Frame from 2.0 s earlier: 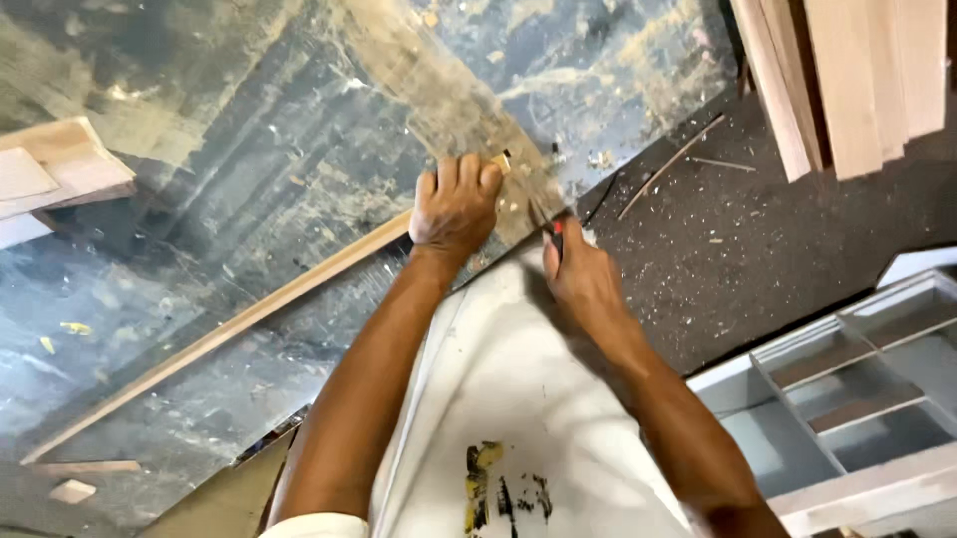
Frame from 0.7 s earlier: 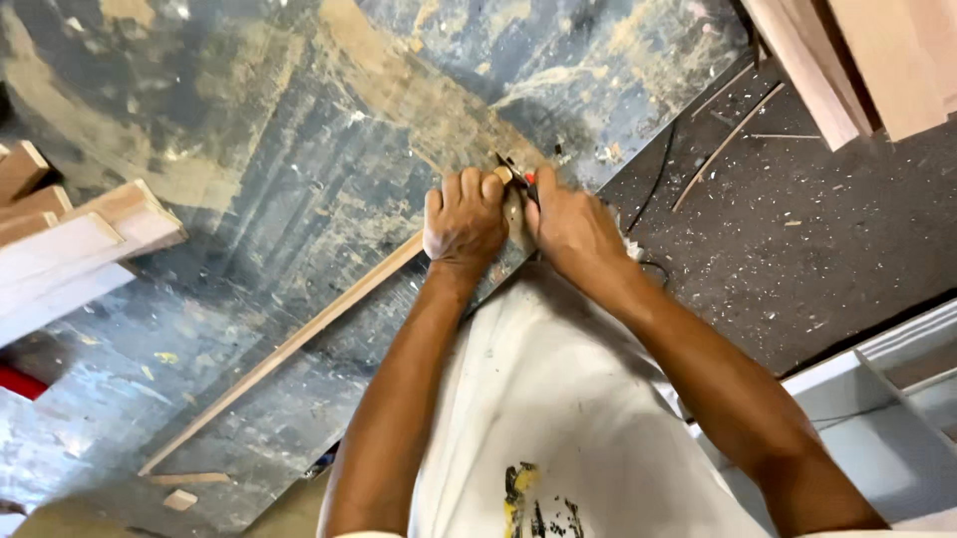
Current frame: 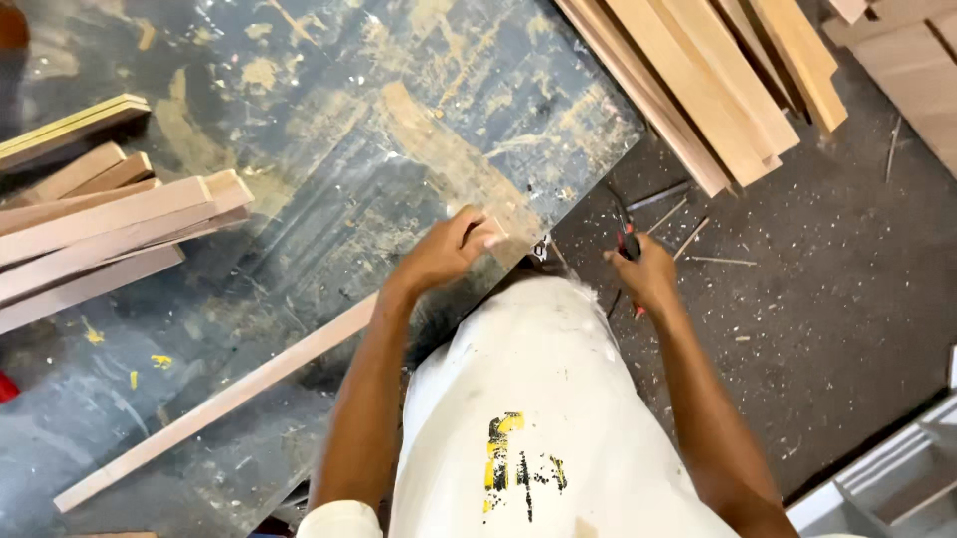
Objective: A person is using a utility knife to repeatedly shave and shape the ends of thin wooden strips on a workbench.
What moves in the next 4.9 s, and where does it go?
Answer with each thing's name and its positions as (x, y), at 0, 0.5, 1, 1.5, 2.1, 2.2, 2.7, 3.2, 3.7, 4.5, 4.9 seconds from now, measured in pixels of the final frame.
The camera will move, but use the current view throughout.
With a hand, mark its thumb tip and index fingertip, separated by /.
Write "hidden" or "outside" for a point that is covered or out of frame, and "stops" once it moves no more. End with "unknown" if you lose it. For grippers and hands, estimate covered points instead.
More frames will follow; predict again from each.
red and black utility knife: (631, 247) (613, 278) (550, 262) (409, 255) (699, 100) (698, 92) (630, 174) (514, 270) (434, 259) (565, 217) (536, 193)
long thin wooden strip: (284, 363) (259, 380) (301, 381) (68, 360) (86, 230) (112, 238) stops
long thin wooden strip: hidden hidden hidden hidden hidden hidden outside (202, 311) (284, 387) (340, 339) (357, 301)
left hand: (496, 236)/(485, 227) (481, 279)/(481, 235) (499, 314)/(504, 262) (252, 301)/(255, 313) (143, 266)/(105, 208) (175, 271)/(124, 222) (385, 236)/(385, 213) (190, 293)/(199, 273) (282, 353)/(287, 372) (508, 207)/(495, 198) (499, 200)/(494, 200)
right hand: (609, 253)/(621, 251) (592, 248)/(599, 252) (524, 276)/(533, 274) (375, 259)/(395, 255) (671, 115)/(710, 86) (686, 109)/(710, 90) (586, 222)/(616, 186) (494, 278)/(497, 250) (425, 260)/(432, 248) (556, 228)/(568, 221) (537, 214)/(538, 201)

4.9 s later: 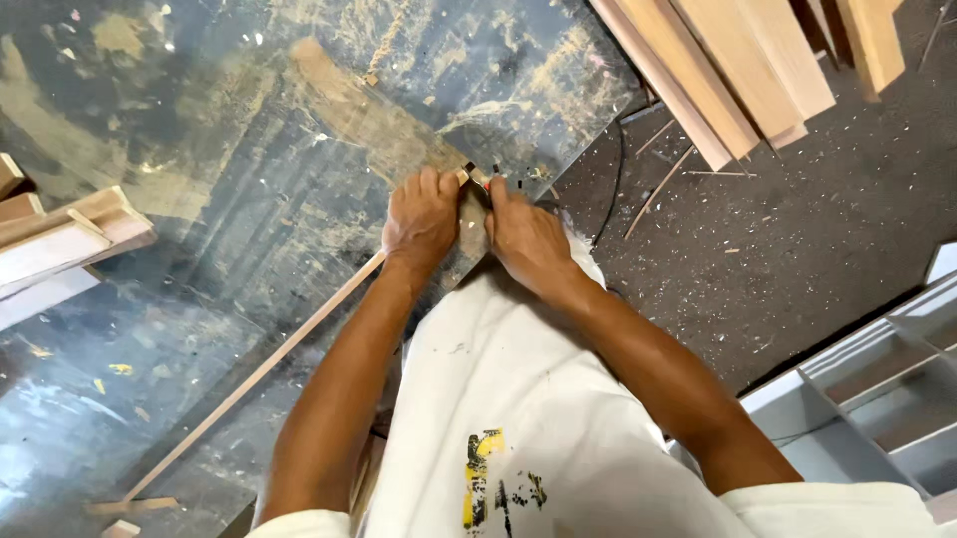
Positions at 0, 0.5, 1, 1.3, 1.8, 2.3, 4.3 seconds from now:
red and black utility knife: (490, 190) (485, 191) (487, 191) (513, 227) (504, 217) (483, 181) hidden
long thin wooden strip: (296, 336) (306, 318) (305, 320) (307, 316) (308, 306) (306, 296) hidden
left hand: (450, 189)/(444, 191) (452, 189)/(443, 189) (450, 191)/(443, 195) (448, 192)/(443, 194) (442, 186)/(438, 191) (445, 175)/(438, 181) outside
right hand: (492, 219)/(494, 197) (489, 212)/(495, 197) (492, 215)/(497, 199) (517, 245)/(521, 232) (508, 234)/(513, 221) (489, 206)/(494, 188) (246, 367)/(203, 337)

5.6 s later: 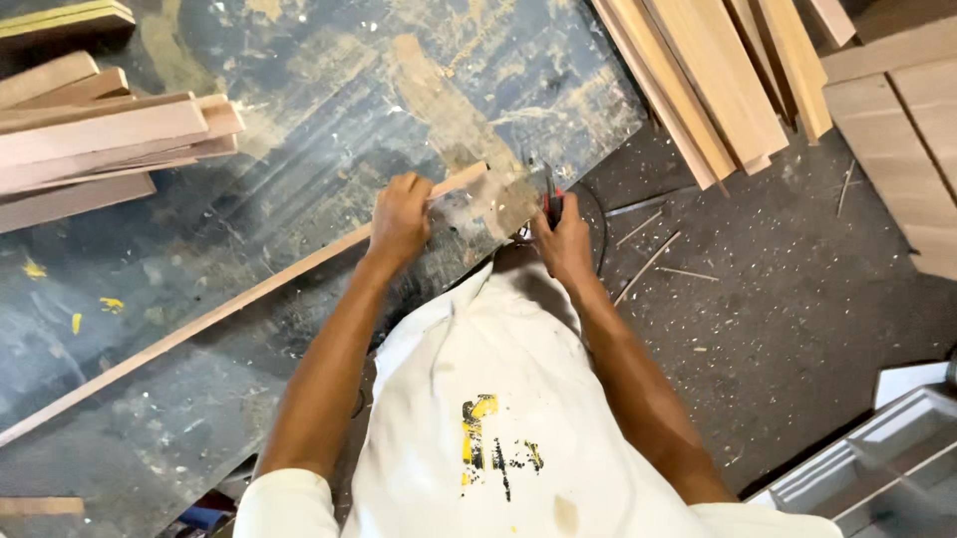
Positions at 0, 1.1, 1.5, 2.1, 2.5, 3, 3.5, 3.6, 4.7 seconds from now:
red and black utility knife: (553, 206) (536, 199) (517, 189) (513, 186) (529, 215) (529, 230) (524, 234) (528, 230) (578, 216)
long thin wooden strip: (239, 302) (259, 291) (287, 269) (311, 244) (315, 239) (316, 240) (326, 233) (320, 247) (285, 310)
left hand: (427, 205)/(427, 199) (485, 194)/(473, 184) (492, 175)/(487, 183) (488, 182)/(483, 183) (489, 178)/(483, 180) (492, 184)/(483, 185) (487, 179)/(482, 184) (487, 184)/(482, 186) (541, 257)/(506, 230)
right hand: (535, 216)/(552, 208) (523, 206)/(538, 210) (516, 202)/(522, 201) (512, 199)/(518, 198) (526, 227)/(532, 224) (526, 243)/(532, 242) (525, 245)/(530, 241) (525, 232)/(531, 234) (546, 232)/(553, 195)

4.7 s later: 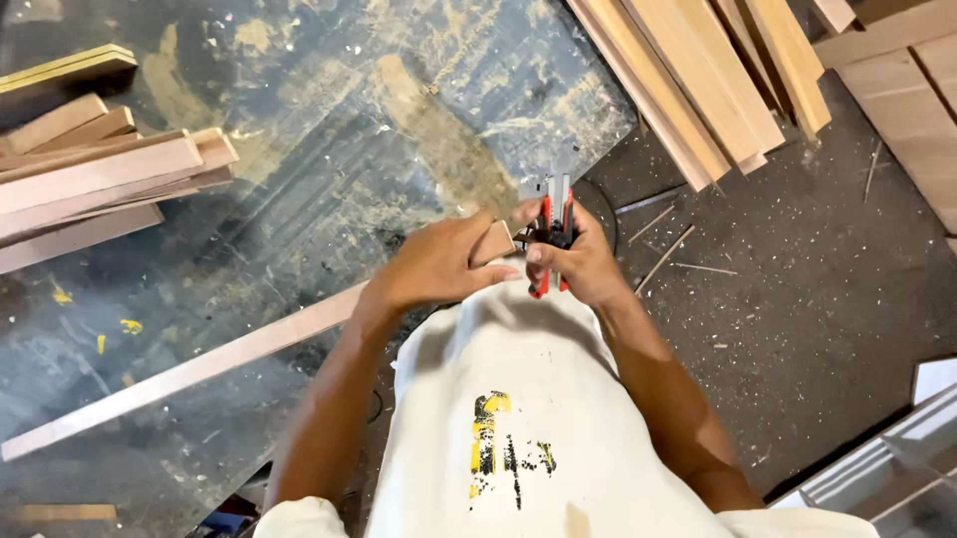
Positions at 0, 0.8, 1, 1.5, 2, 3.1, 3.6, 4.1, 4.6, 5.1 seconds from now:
red and black utility knife: (555, 232) (578, 240) (550, 254) (423, 242) (540, 108) (601, 190) (430, 227) (576, 193) (557, 170) (570, 191)
long thin wooden strip: (257, 344) (247, 360) (254, 369) (147, 352) (37, 192) hidden hidden hidden hidden hidden
long thin wooden strip: hidden hidden hidden hidden hidden (163, 128) (261, 330) (292, 310) (334, 273) (362, 249)
left hand: (516, 277)/(482, 249) (513, 294)/(512, 264) (520, 282)/(514, 284) (329, 265)/(338, 275) (66, 276)/(26, 229) (261, 189)/(254, 155) (263, 315)/(281, 324) (516, 204)/(507, 157) (528, 162)/(523, 162) (529, 167)/(521, 165)
right hand: (521, 250)/(529, 210) (556, 265)/(573, 238) (525, 273)/(526, 260) (399, 259)/(413, 249) (521, 128)/(537, 114) (563, 210)/(588, 185) (437, 212)/(434, 213) (549, 192)/(569, 185) (557, 177)/(566, 184) (569, 201)/(577, 199)

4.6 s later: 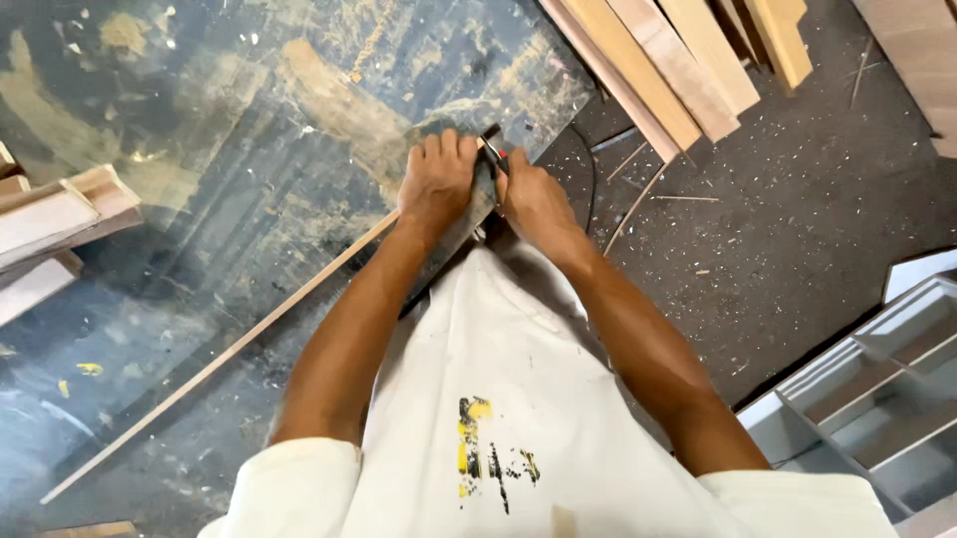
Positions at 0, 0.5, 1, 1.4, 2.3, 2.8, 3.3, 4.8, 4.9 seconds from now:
red and black utility knife: (499, 161) (517, 184) (519, 188) (516, 198) (490, 160) (553, 156) (544, 178) (259, 365) (324, 320)
long thin wooden strip: (269, 320) (293, 292) (291, 287) (296, 272) (286, 285) (266, 324) (269, 390) hidden hidden
left hand: (466, 157)/(460, 157) (469, 160)/(459, 161) (466, 158)/(458, 158) (463, 146)/(456, 151) (462, 158)/(454, 162) (466, 173)/(456, 162) (514, 264)/(488, 237) unknown
right hand: (500, 172)/(513, 175) (516, 197)/(526, 189) (513, 200)/(527, 197) (514, 212)/(524, 205) (493, 177)/(502, 175) (528, 179)/(539, 169) (513, 200)/(523, 202) (261, 400)/(228, 357) (312, 328)/(314, 312)

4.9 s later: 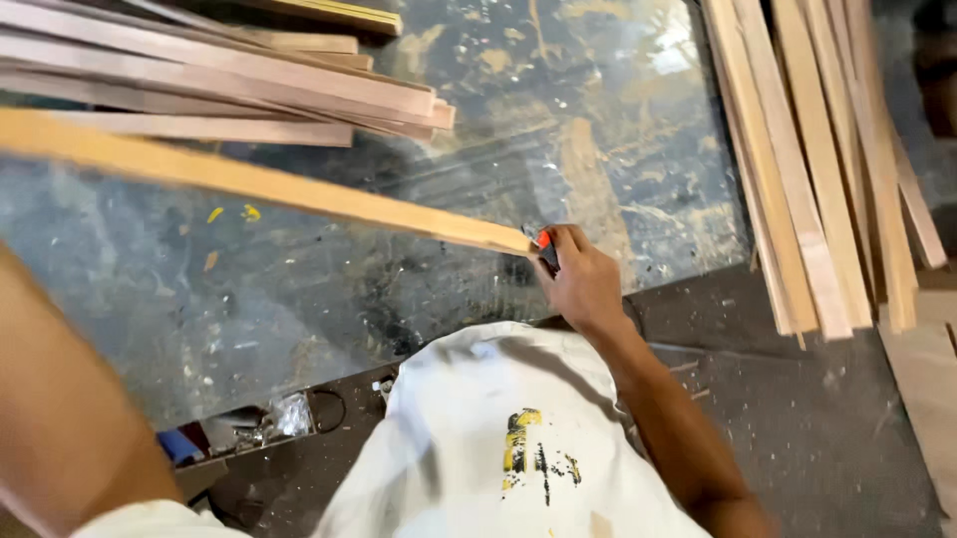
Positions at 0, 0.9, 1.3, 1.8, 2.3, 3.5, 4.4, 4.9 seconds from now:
red and black utility knife: (547, 251) (697, 276) (660, 266) (650, 281) (650, 279) (649, 288) (657, 259) (667, 309)
long thin wooden strip: (179, 164) (408, 258) (477, 243) (504, 231) (506, 223) (536, 215) (520, 221) (453, 241)
left hand: (58, 260)/(42, 219) (616, 259)/(616, 250) (635, 251)/(636, 250) (640, 252)/(637, 252) (639, 249)/(637, 251) (640, 241)/(638, 243) (637, 244)/(637, 244) (641, 246)/(637, 251)
right hand: (532, 252)/(547, 241) (685, 270)/(691, 271) (657, 273)/(660, 281) (651, 287)/(654, 286) (650, 286)/(654, 288) (647, 293)/(651, 296) (654, 265)/(656, 270) (661, 309)/(669, 318)

